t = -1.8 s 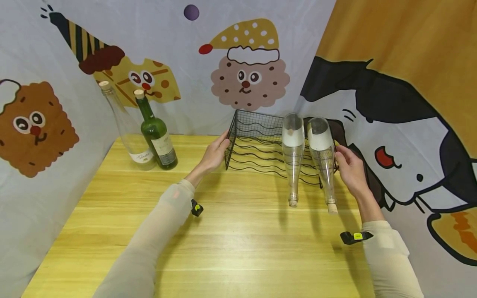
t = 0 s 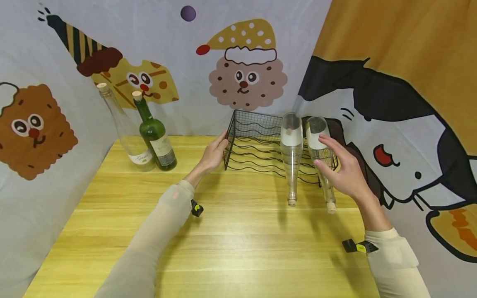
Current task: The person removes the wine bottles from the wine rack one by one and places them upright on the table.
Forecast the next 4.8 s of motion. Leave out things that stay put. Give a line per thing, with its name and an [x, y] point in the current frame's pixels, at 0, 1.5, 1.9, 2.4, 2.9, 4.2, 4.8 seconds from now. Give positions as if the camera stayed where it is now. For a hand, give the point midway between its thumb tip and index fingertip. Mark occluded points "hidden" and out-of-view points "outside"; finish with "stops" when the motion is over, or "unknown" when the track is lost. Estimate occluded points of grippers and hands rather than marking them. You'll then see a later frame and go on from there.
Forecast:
right hand: [320, 151] [292, 188] [288, 189] [284, 190] [284, 189] [286, 182] [293, 169]

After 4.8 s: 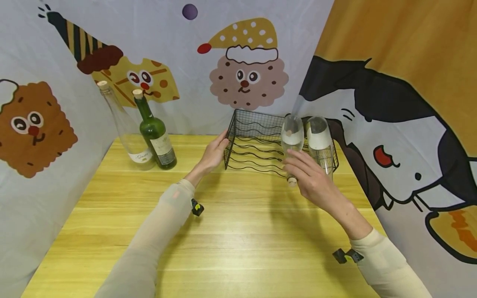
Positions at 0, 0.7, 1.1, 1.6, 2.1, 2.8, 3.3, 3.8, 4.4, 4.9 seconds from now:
clear glass wine bottle with cork and white label: [292, 146] [295, 145] [292, 147] [283, 161] [271, 171] [265, 185] stops
right hand: [294, 169] [298, 164] [305, 169] [307, 175] [290, 176] [276, 167] [271, 163] [266, 161] stops

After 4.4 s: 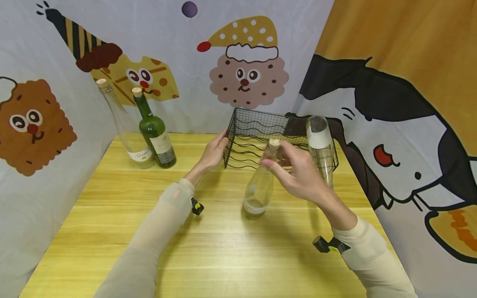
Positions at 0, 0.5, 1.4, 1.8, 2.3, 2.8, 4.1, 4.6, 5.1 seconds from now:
right hand: [266, 159] [265, 158] [266, 153] [281, 153] [308, 143] [328, 134] [342, 143] [340, 145] [339, 146]

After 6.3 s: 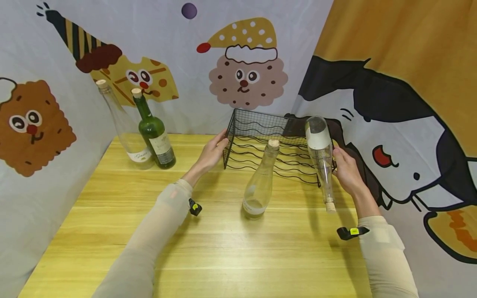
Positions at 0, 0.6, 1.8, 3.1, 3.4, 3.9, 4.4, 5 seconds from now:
left hand: [227, 132] [228, 128] [240, 129] [272, 154] [276, 157] stops

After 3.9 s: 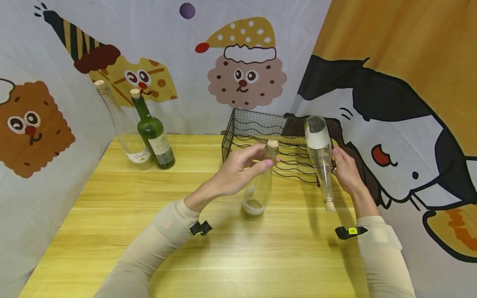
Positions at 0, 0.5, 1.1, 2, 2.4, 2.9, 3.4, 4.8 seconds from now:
clear glass wine bottle with cork and white label: [259, 185] [260, 184] [258, 184] [232, 167] [219, 160] [208, 154] [199, 148] [183, 135]
left hand: [276, 159] [277, 160] [276, 159] [242, 135] [226, 127] [211, 118] [199, 110] [180, 97]

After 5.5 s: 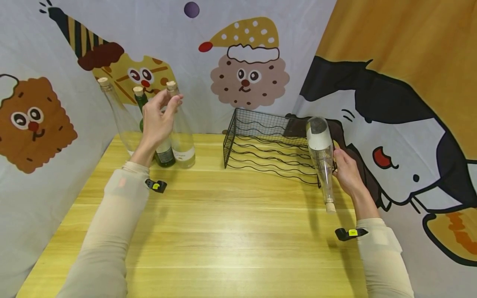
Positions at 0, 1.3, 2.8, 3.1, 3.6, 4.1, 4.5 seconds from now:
left hand: [180, 94] [176, 95] [171, 90] [167, 87] [166, 82] [182, 82] [207, 95]

